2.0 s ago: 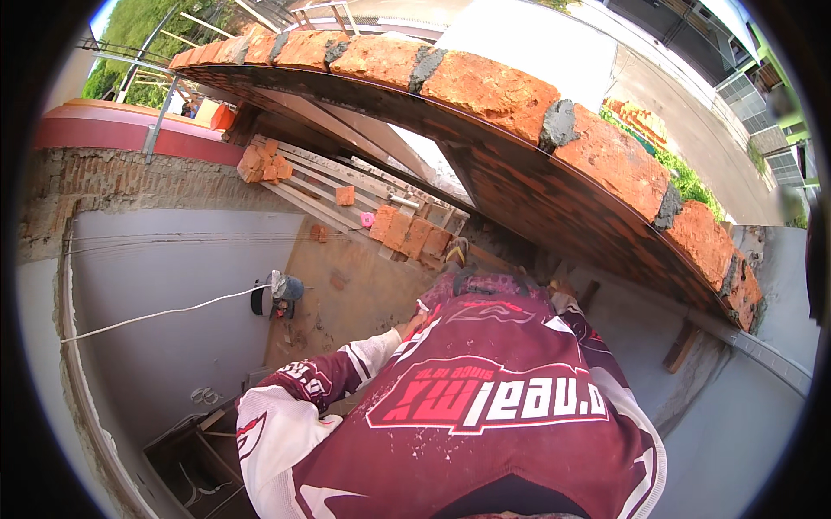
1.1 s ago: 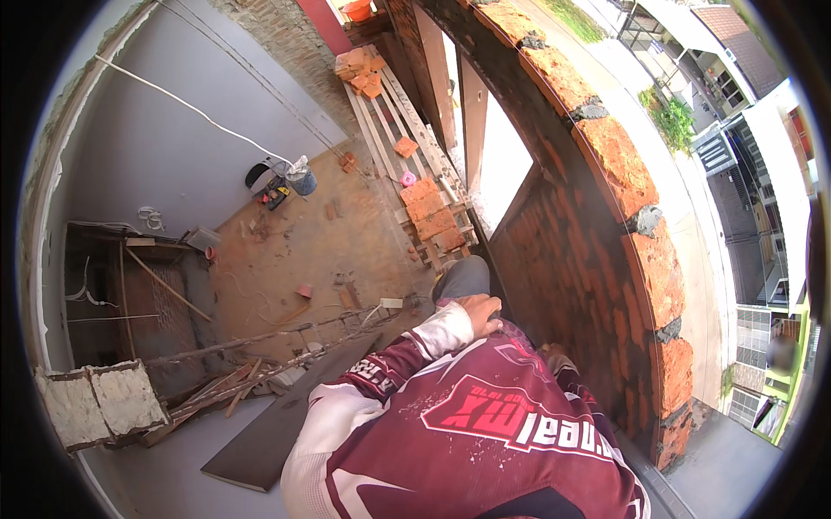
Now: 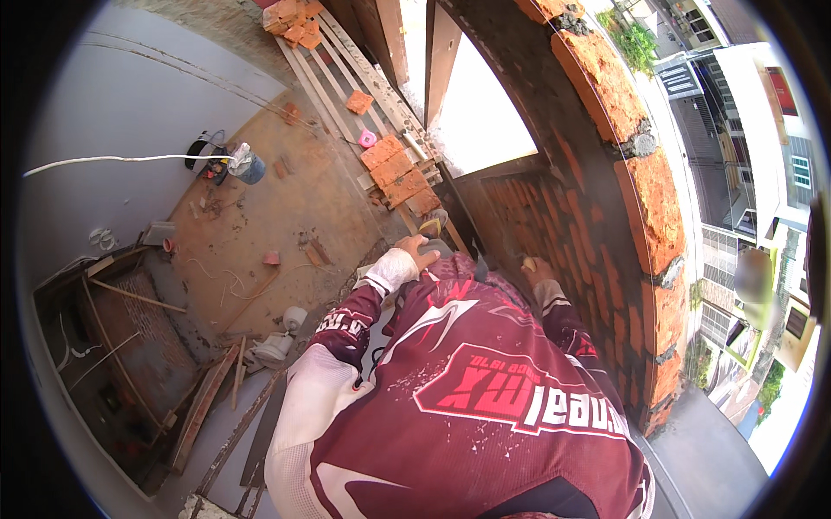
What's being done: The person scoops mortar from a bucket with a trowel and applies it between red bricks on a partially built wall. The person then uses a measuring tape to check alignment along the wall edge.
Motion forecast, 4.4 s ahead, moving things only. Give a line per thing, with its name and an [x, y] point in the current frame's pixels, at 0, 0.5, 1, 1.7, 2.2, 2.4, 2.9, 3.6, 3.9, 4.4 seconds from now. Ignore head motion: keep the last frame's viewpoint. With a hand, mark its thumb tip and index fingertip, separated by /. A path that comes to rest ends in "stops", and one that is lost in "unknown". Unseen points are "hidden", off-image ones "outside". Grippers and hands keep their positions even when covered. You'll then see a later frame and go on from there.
wooden-handled trowel: [527, 263] [432, 184] [410, 178] [690, 192] [658, 175] [657, 172] [654, 173] [659, 178] [668, 187] [668, 187]
left hand: [438, 254]/[424, 243] [448, 182]/[454, 202] [442, 188]/[441, 195] [531, 252]/[526, 233] [500, 248]/[498, 236] [498, 249]/[497, 238] [493, 247]/[492, 233] [520, 298]/[532, 271] [513, 344]/[548, 327] [505, 293]/[528, 286]
right hand: [521, 268]/[528, 259] [454, 223]/[458, 202] [491, 255]/[493, 244] [677, 243]/[694, 225] [663, 219]/[676, 204] [662, 219]/[678, 202] [658, 220]/[679, 202] [661, 219]/[695, 204] [612, 266]/[634, 258] [480, 341]/[478, 348]

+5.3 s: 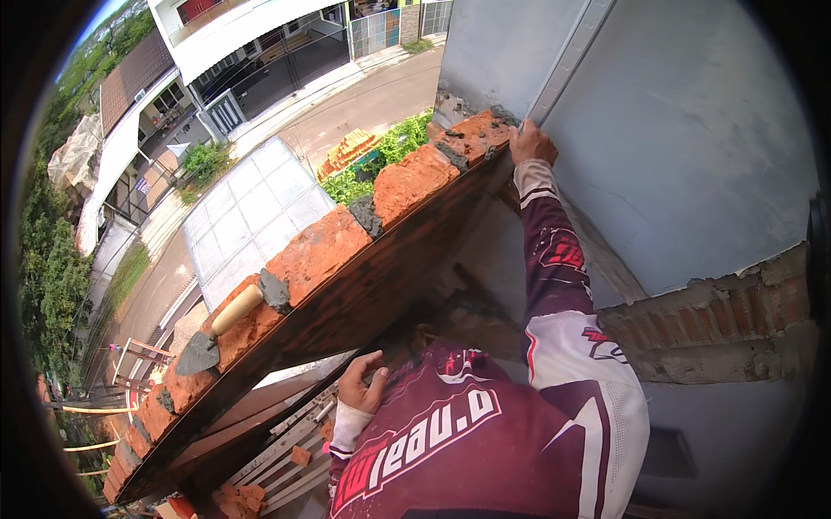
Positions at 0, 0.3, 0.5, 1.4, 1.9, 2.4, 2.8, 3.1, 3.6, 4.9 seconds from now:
thin tie wire: hidden hidden hidden hidden [509, 160] hidden hidden hidden [566, 103] [574, 91]
left hand: [385, 372]/[379, 355] [407, 360]/[401, 342] [430, 345]/[426, 327] [500, 141]/[497, 131] [490, 143]/[481, 139] [498, 173]/[484, 164] [505, 173]/[494, 172] [487, 143]/[481, 146] [511, 96]/[505, 97] [541, 74]/[539, 75]
right hand: [515, 127]/[525, 127] [516, 133]/[521, 136] [544, 141]/[544, 146] [537, 126]/[536, 127] [507, 164]/[502, 165] [515, 157]/[509, 158] [516, 162]/[511, 163] [536, 156]/[530, 156] [571, 110]/[562, 108] [588, 99]/[575, 95]

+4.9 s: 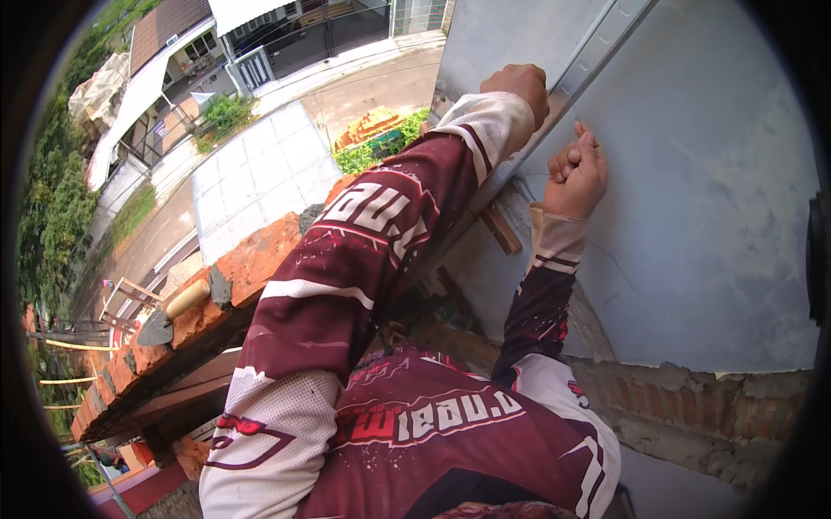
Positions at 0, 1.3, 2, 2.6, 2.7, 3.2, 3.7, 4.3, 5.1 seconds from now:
thin tie wire: [576, 119] [579, 123] [576, 126] [511, 149] [507, 143] [521, 115] [514, 89] [524, 65] [530, 57]
left hand: [539, 93]/[538, 93] [538, 93]/[532, 92] [524, 96]/[532, 90] [510, 167]/[508, 156] [508, 166]/[506, 154] [476, 126]/[472, 122] [474, 76]/[464, 75] [490, 60]/[473, 50] [537, 103]/[538, 91]
right hand: [591, 134]/[577, 124] [593, 142]/[582, 128] [585, 147]/[575, 134] [557, 132]/[550, 123] [552, 130]/[546, 122] [555, 130]/[558, 127] [545, 111]/[564, 100] [548, 106]/[562, 104] [548, 102]/[561, 104]

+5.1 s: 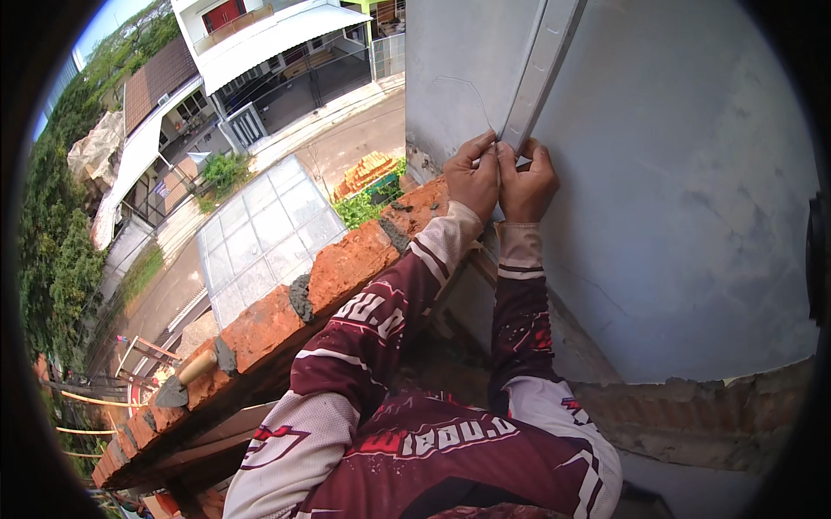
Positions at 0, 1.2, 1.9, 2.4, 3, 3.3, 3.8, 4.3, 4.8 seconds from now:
left hand: [493, 146]/[494, 132] [523, 148]/[505, 130] [515, 144]/[496, 127] [524, 145]/[504, 127] [525, 146]/[506, 129] [520, 143]/[505, 126] [523, 143]/[508, 127] [526, 150]/[498, 127] [412, 363]/[405, 344]
right hand: [504, 143]/[519, 141] [539, 118]/[527, 105] [522, 123]/[526, 119] [527, 111]/[547, 97] [526, 110]/[538, 104] [515, 108]/[520, 99] [516, 101]/[537, 94] [522, 91]/[539, 93] [404, 289]/[409, 269]

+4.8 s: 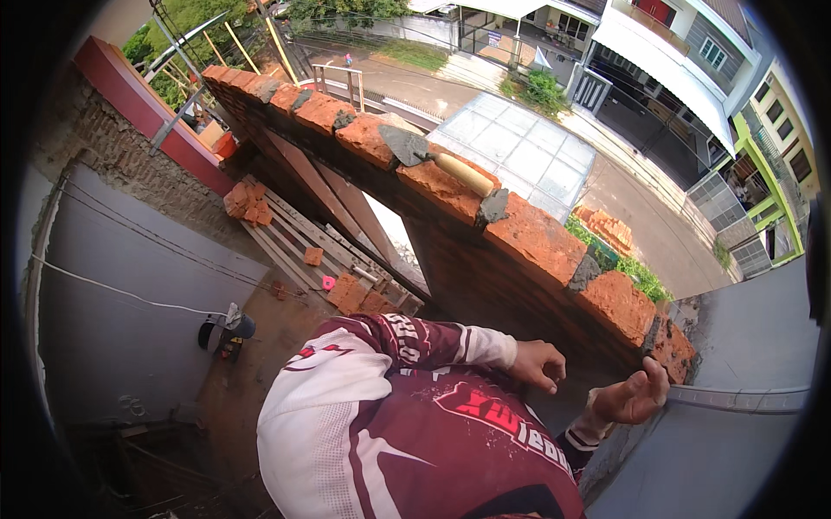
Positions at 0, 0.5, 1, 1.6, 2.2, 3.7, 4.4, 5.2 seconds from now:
left hand: [547, 391]/[556, 375] [381, 380]/[377, 395] [381, 362]/[390, 378] [350, 346]/[350, 348] [345, 373]/[347, 375] [259, 297]/[260, 300] [259, 262]/[260, 265] [227, 243]/[228, 246]
right hand: [640, 375]/[657, 373] [497, 365]/[502, 360] [438, 300]/[440, 286] [332, 144]/[337, 121] [324, 122]/[341, 111] [347, 129]/[358, 109] [334, 116]/[350, 103] [269, 90]/[280, 80]

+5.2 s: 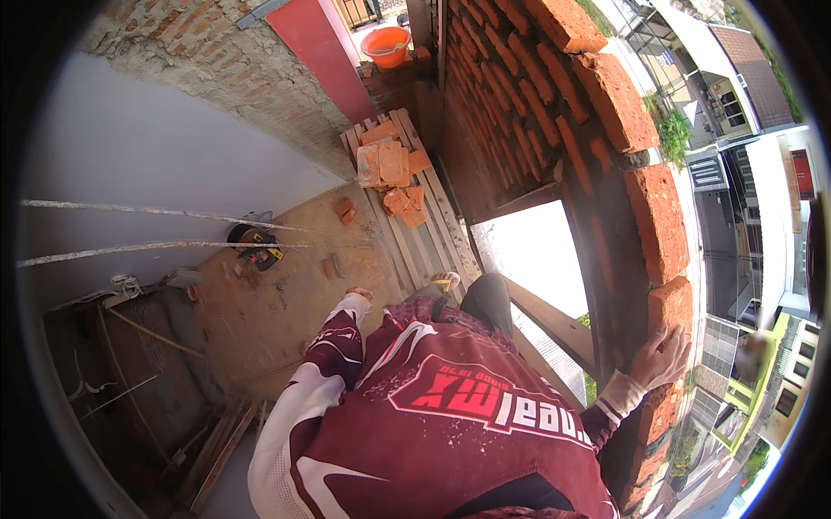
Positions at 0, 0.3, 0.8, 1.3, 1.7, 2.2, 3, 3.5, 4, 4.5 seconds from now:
left hand: [371, 295]/[370, 297] [363, 300]/[361, 302] [374, 228]/[372, 229] [359, 236]/[357, 239] [351, 237]/[348, 238] [347, 193]/[343, 194] outside outside outside outside
right hand: [664, 325]/[682, 326] [669, 321]/[680, 328] [649, 189]/[661, 184] [599, 123]/[633, 112] [594, 121]/[634, 110] [588, 119]/[627, 106] [586, 124]/[632, 117] [597, 146]/[639, 137] [482, 33]/[505, 10] outside

